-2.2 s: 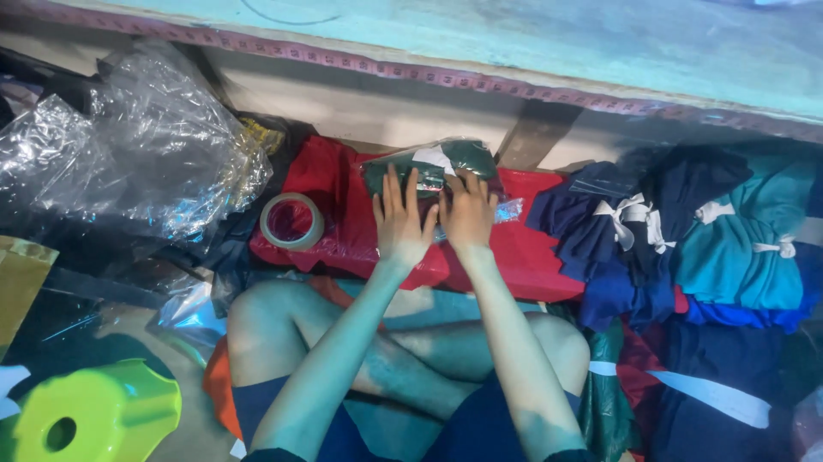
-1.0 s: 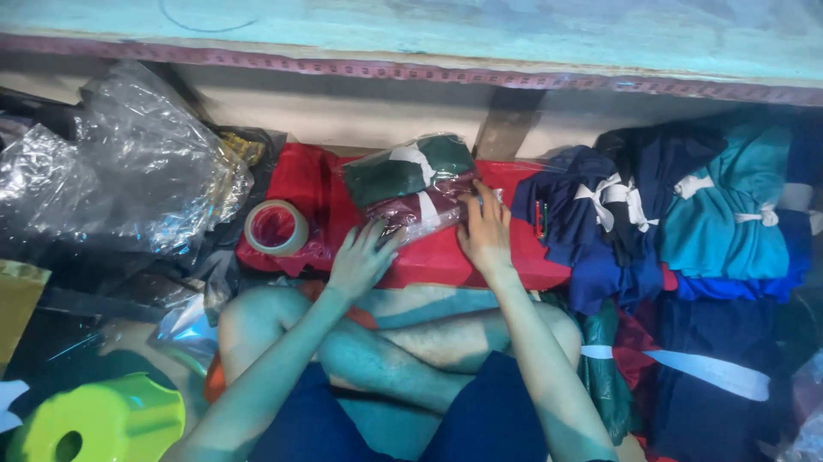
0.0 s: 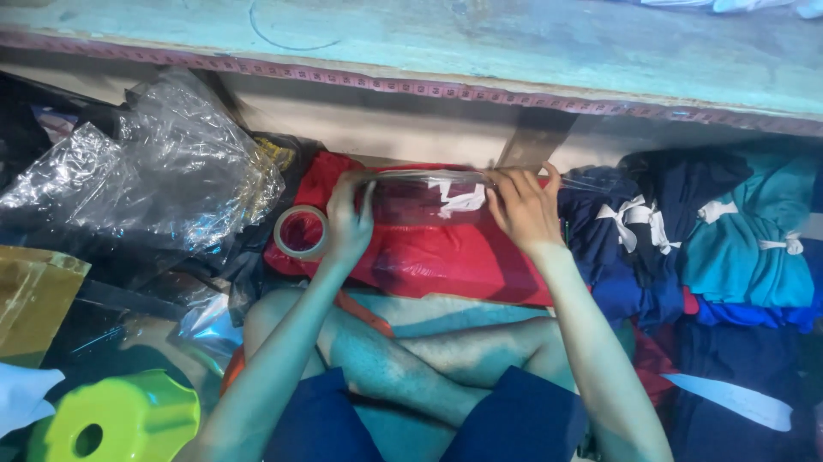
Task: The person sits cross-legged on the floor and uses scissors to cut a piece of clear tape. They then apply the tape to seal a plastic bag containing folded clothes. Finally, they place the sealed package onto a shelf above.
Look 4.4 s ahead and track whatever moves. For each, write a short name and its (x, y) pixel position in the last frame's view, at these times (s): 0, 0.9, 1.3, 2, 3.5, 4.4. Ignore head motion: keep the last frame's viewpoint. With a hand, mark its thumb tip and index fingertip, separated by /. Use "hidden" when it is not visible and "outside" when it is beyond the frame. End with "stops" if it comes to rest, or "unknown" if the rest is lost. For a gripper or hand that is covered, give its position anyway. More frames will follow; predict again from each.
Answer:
clear plastic bag of green and maroon folded clothes: (431, 195) (425, 224) (426, 222) (431, 219) (547, 151) outside
left hand: (373, 181)/(377, 176) (426, 238)/(413, 201) (429, 222)/(416, 186) (406, 211)/(371, 211) (369, 230)/outside outside
right hand: (488, 190)/(487, 174) (455, 235)/(454, 206) (439, 215)/(450, 188) (481, 222)/(505, 216) (751, 269)/outside outside

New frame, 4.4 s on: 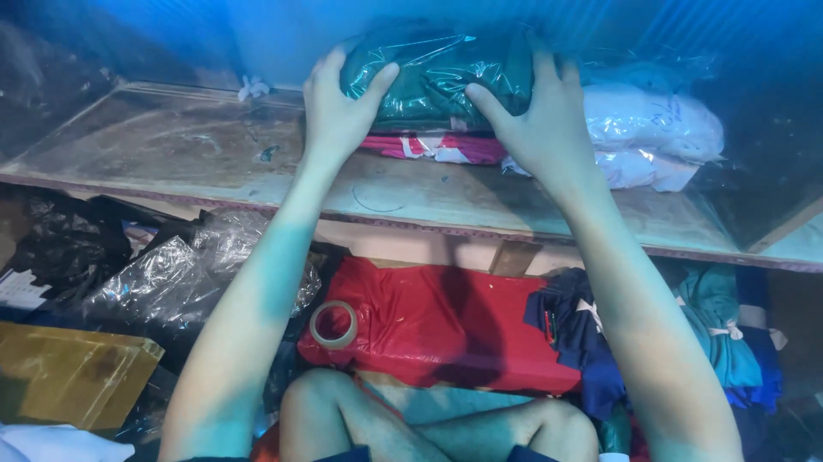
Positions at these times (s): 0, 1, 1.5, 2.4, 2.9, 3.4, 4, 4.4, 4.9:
clear plastic bag of green and maroon folded clothes: (437, 77) (443, 88) (443, 88) (441, 97) (446, 96) (430, 122) (430, 122) (430, 122) hidden
left hand: (391, 72)/(360, 42) (453, 92)/(438, 27) (446, 87)/(429, 30) (457, 138)/(431, 59) (454, 129)/(418, 46) (423, 138)/(402, 62) (412, 317)/(409, 308) (399, 318)/(393, 306) (380, 310)/(386, 313)
right hand: (473, 91)/(534, 34) (462, 92)/(475, 36) (460, 88)/(469, 44) (472, 117)/(502, 59) (480, 119)/(519, 55) (491, 133)/(505, 82) (480, 323)/(480, 325) stops

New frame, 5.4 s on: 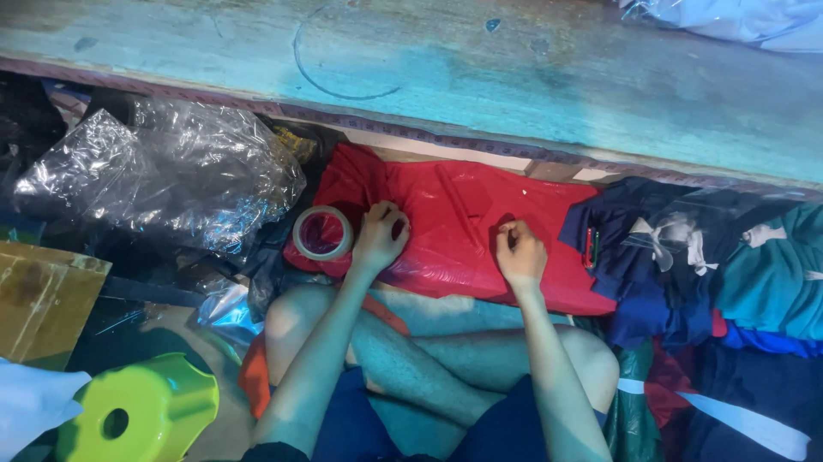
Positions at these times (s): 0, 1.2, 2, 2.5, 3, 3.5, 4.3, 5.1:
left hand: (405, 227)/(405, 224) (408, 233)/(408, 237) (403, 226)/(409, 223) (426, 226)/(430, 209) (482, 226)/(472, 198) (485, 230)/(477, 205) (469, 205)/(454, 182) (422, 195)/(403, 174)
right hand: (503, 235)/(503, 234) (415, 264)/(413, 253) (424, 258)/(416, 251) (534, 239)/(534, 230) (515, 199)/(519, 200) (476, 179)/(480, 175) (482, 205)/(488, 193) (444, 182)/(454, 181)

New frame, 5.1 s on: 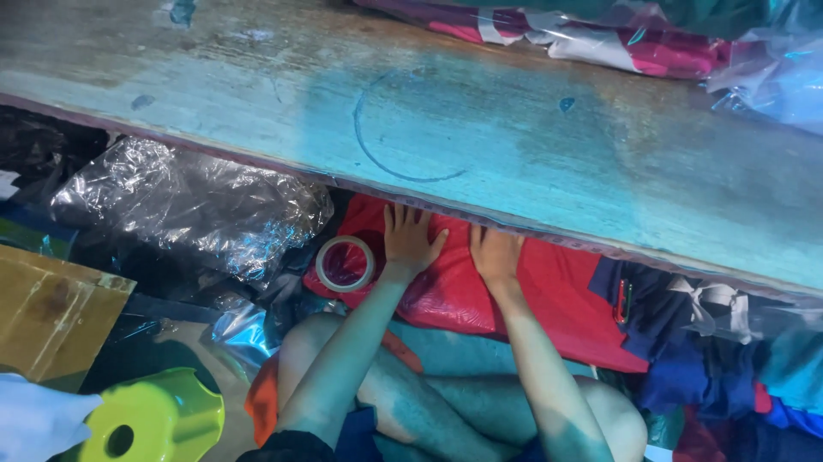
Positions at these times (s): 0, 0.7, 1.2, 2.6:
left hand: (448, 233)/(429, 208) (450, 224)/(433, 204) (454, 222)/(436, 202) (469, 258)/(457, 221)
right hand: (473, 223)/(482, 220) (480, 233)/(488, 234) (476, 241)/(483, 241) (554, 288)/(560, 272)

